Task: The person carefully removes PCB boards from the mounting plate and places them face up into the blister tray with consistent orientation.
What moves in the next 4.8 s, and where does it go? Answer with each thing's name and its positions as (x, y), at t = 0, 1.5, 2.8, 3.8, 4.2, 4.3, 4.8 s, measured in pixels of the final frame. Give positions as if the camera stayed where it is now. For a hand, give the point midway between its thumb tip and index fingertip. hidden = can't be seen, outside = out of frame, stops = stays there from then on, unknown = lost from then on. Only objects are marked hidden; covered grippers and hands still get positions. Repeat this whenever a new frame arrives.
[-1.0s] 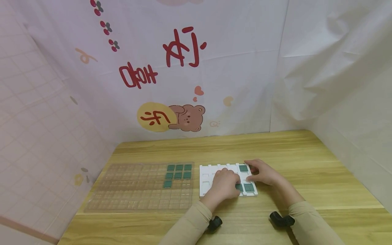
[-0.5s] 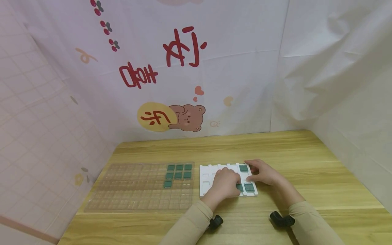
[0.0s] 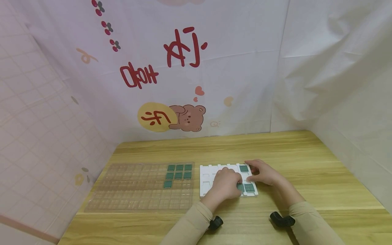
small green square PCB board: (240, 188) (225, 177) (192, 180) (176, 182) stops
left hand: (240, 190) (227, 179) (194, 182) (177, 184) stops

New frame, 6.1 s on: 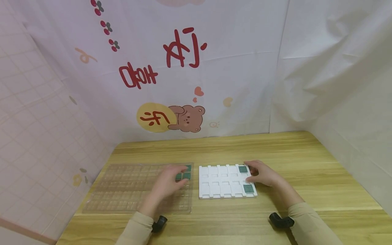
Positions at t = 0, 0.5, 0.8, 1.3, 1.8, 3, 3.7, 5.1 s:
left hand: (188, 176) (198, 174) (207, 174) (226, 178) (238, 176) (245, 168) stops

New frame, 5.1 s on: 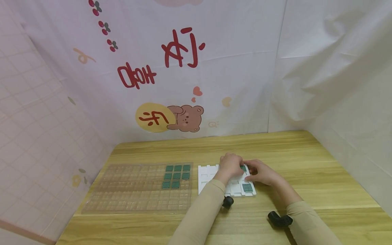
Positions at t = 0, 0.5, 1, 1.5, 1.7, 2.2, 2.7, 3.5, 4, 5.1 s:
small green square PCB board: (243, 168) (243, 169) (243, 168) (243, 168) (244, 168) (246, 168) (243, 169) (227, 171) (215, 173) (190, 177)
left hand: (244, 170) (244, 171) (244, 171) (244, 169) (245, 169) (249, 169) (244, 170) (228, 173) (217, 175) (192, 179)

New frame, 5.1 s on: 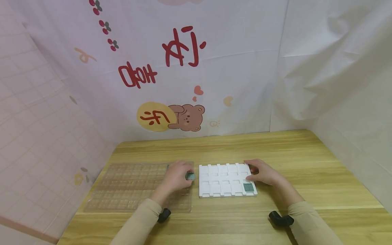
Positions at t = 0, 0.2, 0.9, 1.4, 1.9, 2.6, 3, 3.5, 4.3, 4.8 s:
small green square PCB board: (190, 176) (188, 179) (185, 183) (185, 183) (186, 183) hidden hidden (186, 184) stops
left hand: (192, 179) (190, 181) (188, 184) (187, 184) (188, 183) (199, 177) (208, 179) (225, 182) (247, 187) (253, 188)

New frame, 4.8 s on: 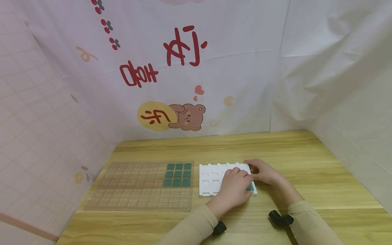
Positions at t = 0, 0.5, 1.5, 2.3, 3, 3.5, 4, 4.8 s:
small green square PCB board: (249, 187) (250, 187) (251, 187) (250, 187) (250, 187) (250, 185) (247, 179) (232, 175)
left hand: (253, 187) (251, 189) (250, 189) (249, 191) (250, 190) (252, 188) (248, 181) (234, 177)

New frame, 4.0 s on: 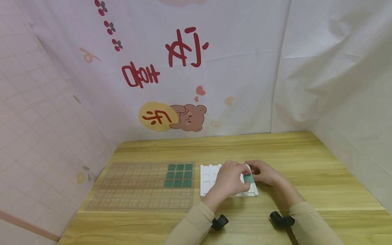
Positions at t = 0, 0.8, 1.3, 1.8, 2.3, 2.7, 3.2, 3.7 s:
small green square PCB board: (248, 179) (233, 175) (221, 176) (205, 180) (187, 180) (174, 183) (166, 188) hidden
left hand: (249, 182) (235, 177) (223, 178) (207, 182) (189, 182) (177, 185) (167, 190) unknown

